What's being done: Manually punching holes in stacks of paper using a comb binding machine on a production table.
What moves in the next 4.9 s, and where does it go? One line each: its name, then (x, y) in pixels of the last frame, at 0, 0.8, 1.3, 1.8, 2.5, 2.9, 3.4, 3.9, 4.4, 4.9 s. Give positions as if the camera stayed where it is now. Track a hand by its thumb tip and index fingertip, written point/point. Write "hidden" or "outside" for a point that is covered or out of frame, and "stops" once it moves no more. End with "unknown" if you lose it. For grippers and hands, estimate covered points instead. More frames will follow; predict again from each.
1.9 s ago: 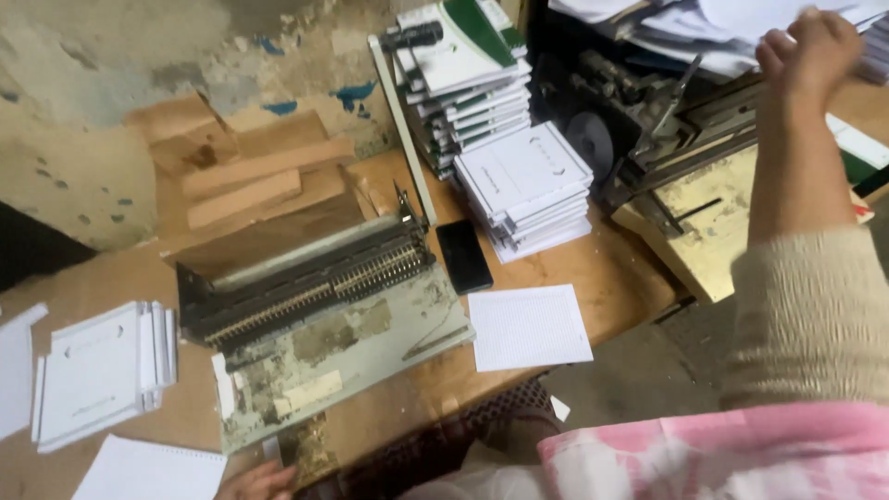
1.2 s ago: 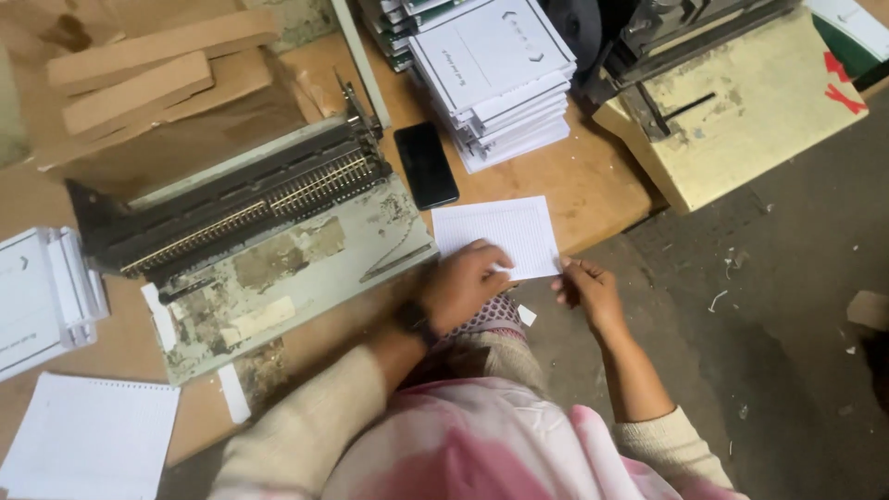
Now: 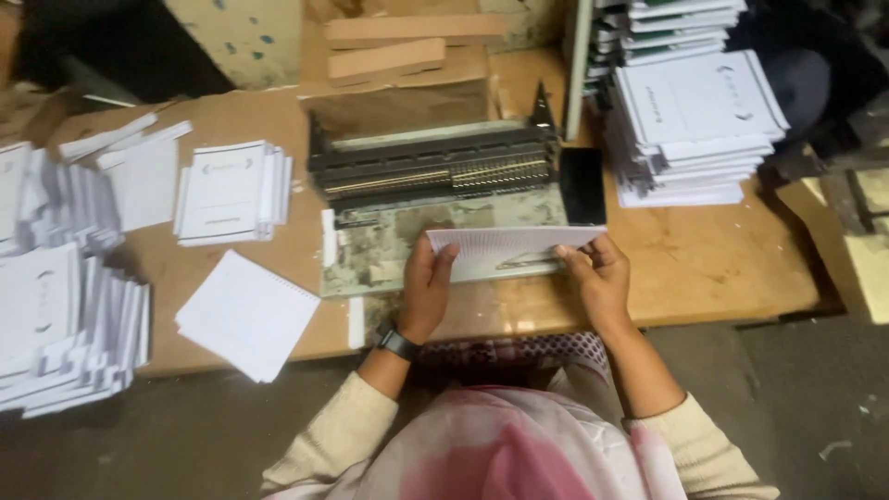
bunch of lined sheets: (511, 250) (456, 243) (448, 242) (445, 232) (416, 230) stops
binding machine lever: (578, 67) (578, 67) (578, 67) (578, 67) (578, 67) (578, 67) (590, 27) (605, 213) (596, 28) (576, 22)
left hand: (452, 242)/(454, 242) (392, 263)/(378, 251) (385, 255)/(383, 246) (383, 241)/(378, 230) (420, 254)/(416, 238) (415, 255)/(412, 238) (411, 250)/(409, 233) (408, 254)/(407, 237) stops
right hand: (562, 252)/(572, 236) (492, 258)/(500, 237) (490, 251)/(503, 231) (488, 234)/(495, 220) (448, 220)/(459, 210) (442, 221)/(457, 214) outside (608, 305)/(639, 284) outside (480, 217)/(474, 196)

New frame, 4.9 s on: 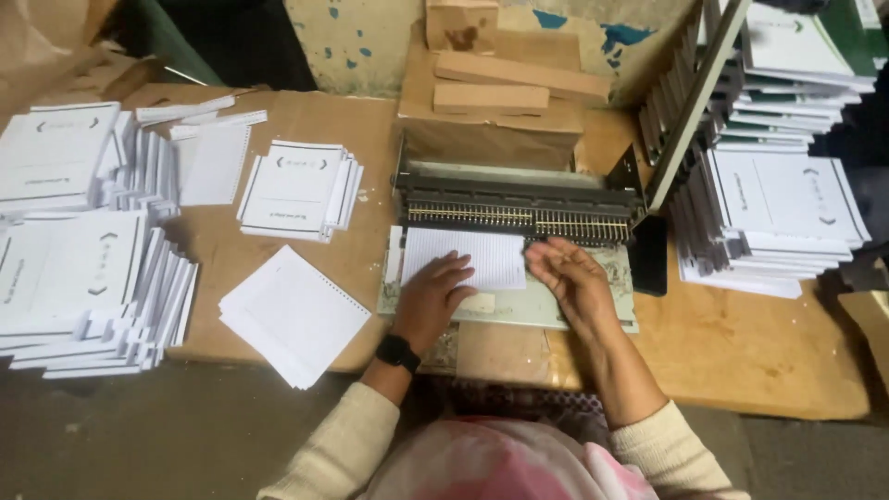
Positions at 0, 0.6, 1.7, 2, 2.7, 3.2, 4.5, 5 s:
bunch of lined sheets: (464, 260) (461, 254) (305, 309) (298, 347) hidden hidden hidden hidden
punched sheets with printed cover page: (294, 315) (294, 315) (294, 315) (305, 343) (447, 337) (515, 259) (525, 276) (431, 321)
left hand: (475, 288)/(472, 271) (471, 283)/(471, 269) (298, 352)/(282, 362) (306, 365)/(296, 365) (397, 346)/(382, 320) (463, 263)/(453, 241) (460, 280)/(452, 262) (382, 348)/(373, 325)
right hand: (554, 263)/(550, 240) (551, 267)/(552, 231) (484, 355)/(457, 347) (361, 403)/(340, 376) (484, 333)/(485, 324) (556, 272)/(571, 245) (550, 281)/(563, 273) (512, 296)/(503, 282)

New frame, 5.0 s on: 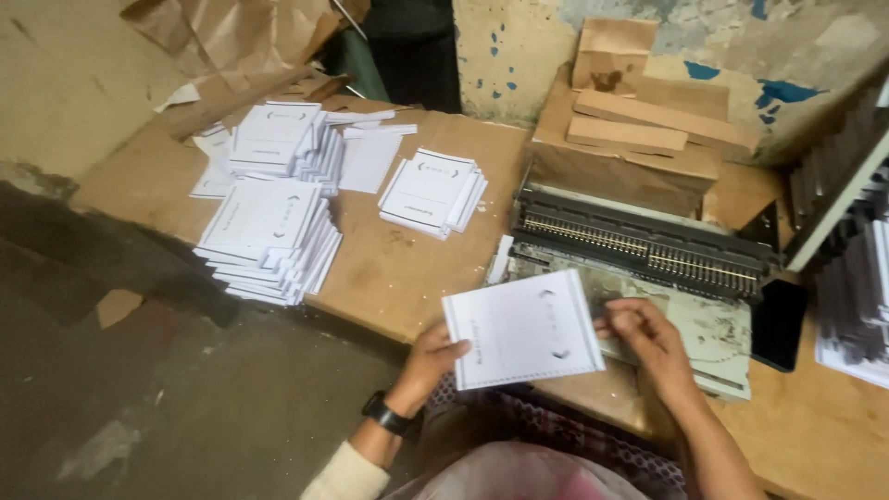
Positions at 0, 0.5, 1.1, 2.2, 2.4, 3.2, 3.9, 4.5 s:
punched sheets with printed cover page: (522, 329) (391, 192) (431, 176) (429, 186) stops
sheets with printed cover page: outside outside outside outside outside outside outside (866, 334)
left hand: (476, 337)/(471, 316) (352, 203)/(348, 200) (396, 172)/(393, 171) (362, 170)/(365, 192) (451, 272)/(453, 270) (459, 310)/(461, 296) (460, 313)/(459, 300) (524, 336)/(525, 314)
right hand: (615, 316)/(607, 302) (634, 316)/(630, 306) (629, 321)/(631, 304) (623, 308)/(624, 290) (636, 314)/(639, 301) outside outside outside

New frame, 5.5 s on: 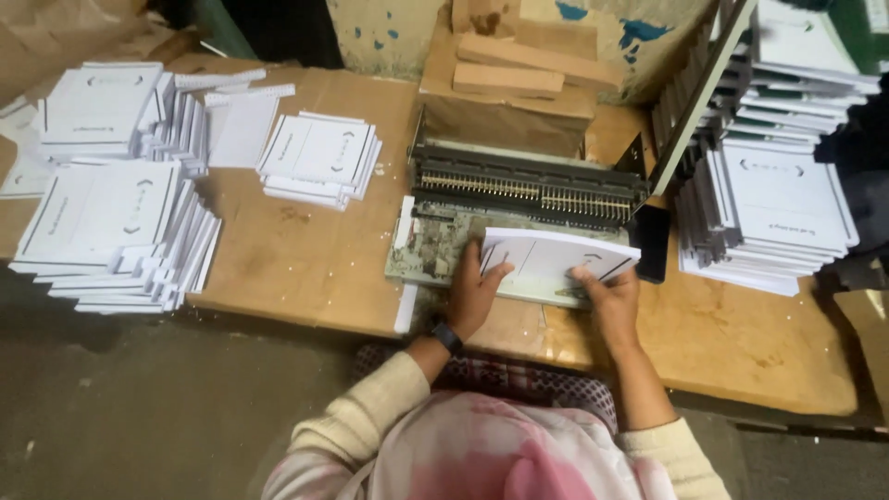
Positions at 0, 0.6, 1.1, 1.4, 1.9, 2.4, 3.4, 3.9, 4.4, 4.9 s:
sheets with printed cover page: (558, 261) (609, 327) (691, 345) (675, 341) (670, 335) (674, 334) (682, 344) (637, 291) (571, 264) (508, 259)
left hand: (512, 260)/(486, 237) (604, 312)/(605, 300) (722, 356)/(731, 351) (690, 371)/(699, 362) (731, 340)/(706, 338) (741, 341)/(712, 340) (696, 359)/(710, 342) (586, 266)/(581, 245) (516, 261)/(508, 260) (458, 264)/(443, 245)
right hand: (566, 271)/(590, 262) (621, 352)/(665, 295) (737, 376)/(746, 369) (724, 373)/(731, 370) (764, 370)/(748, 345) (767, 374)/(741, 346) (736, 376)/(742, 367) (683, 321)/(691, 310) (608, 288)/(610, 279) (556, 292)/(571, 274)

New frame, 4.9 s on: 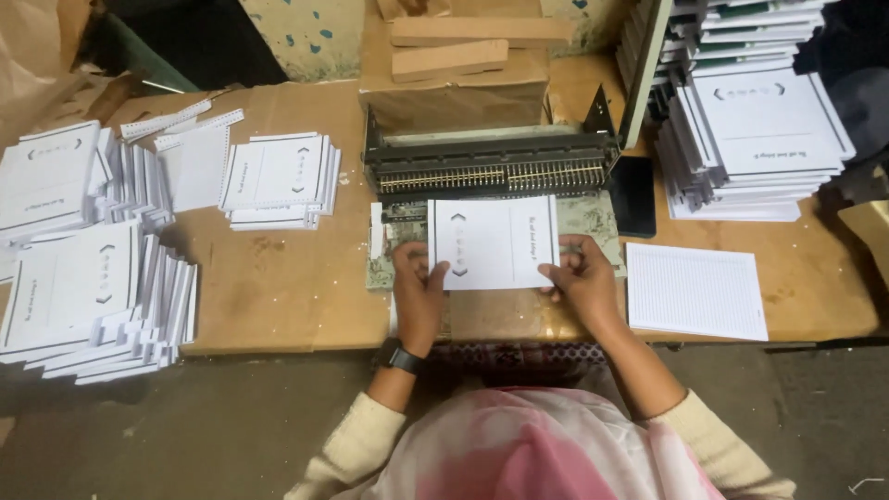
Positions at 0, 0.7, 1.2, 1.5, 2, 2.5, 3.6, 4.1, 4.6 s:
binding machine lever: (645, 72) (645, 72) (645, 72) (645, 72) (645, 72) (657, 48) (671, 33) (649, 68) (649, 68)
sheets with printed cover page: (493, 243) (474, 232) (464, 226) (446, 225) (443, 226) (445, 224) (443, 226) stops
left hand: (439, 264)/(420, 248) (426, 245)/(422, 233) (425, 231)/(424, 221) (468, 253)/(467, 237) (462, 252)/(461, 239) (463, 251)/(461, 238) (460, 254)/(460, 238) (456, 250)/(457, 241) (452, 249)/(456, 240)
right hand: (545, 270)/(558, 247) (528, 245)/(539, 236) (519, 229)/(528, 218) (501, 228)/(509, 215) (507, 226)/(511, 222) outside outside (554, 228)/(547, 211) (535, 223)/(535, 188)

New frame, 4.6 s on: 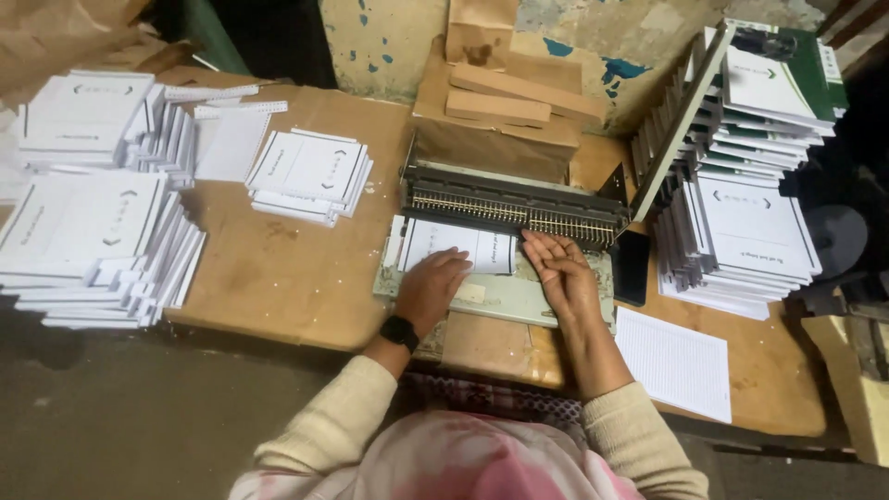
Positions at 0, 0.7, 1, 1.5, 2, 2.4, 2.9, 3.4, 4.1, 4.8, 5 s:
sheets with printed cover page: (457, 249) (316, 267) (314, 286) stops
bunch of lined sheets: (672, 364) (672, 364) (672, 364) (672, 364) (667, 355) (664, 352) (658, 353) (672, 358) (526, 275) (502, 255) (471, 249)
left hand: (465, 273)/(469, 265) (277, 270)/(268, 268) (278, 289)/(276, 301) (434, 276)/(430, 254) (699, 374)/(708, 366) (725, 369)/(698, 366) (711, 365)/(693, 363) (703, 392)/(709, 375) (524, 317)/(533, 311) (497, 278)/(501, 269) (480, 275)/(481, 263)
right hand: (546, 267)/(551, 236) (547, 258)/(553, 236) (562, 278)/(557, 259) (739, 397)/(752, 408) (749, 410)/(740, 415) (729, 410)/(737, 416) (722, 411)/(735, 414) (724, 406)/(738, 399) (577, 310)/(581, 296) (553, 266)/(557, 255) (527, 256)/(533, 247)

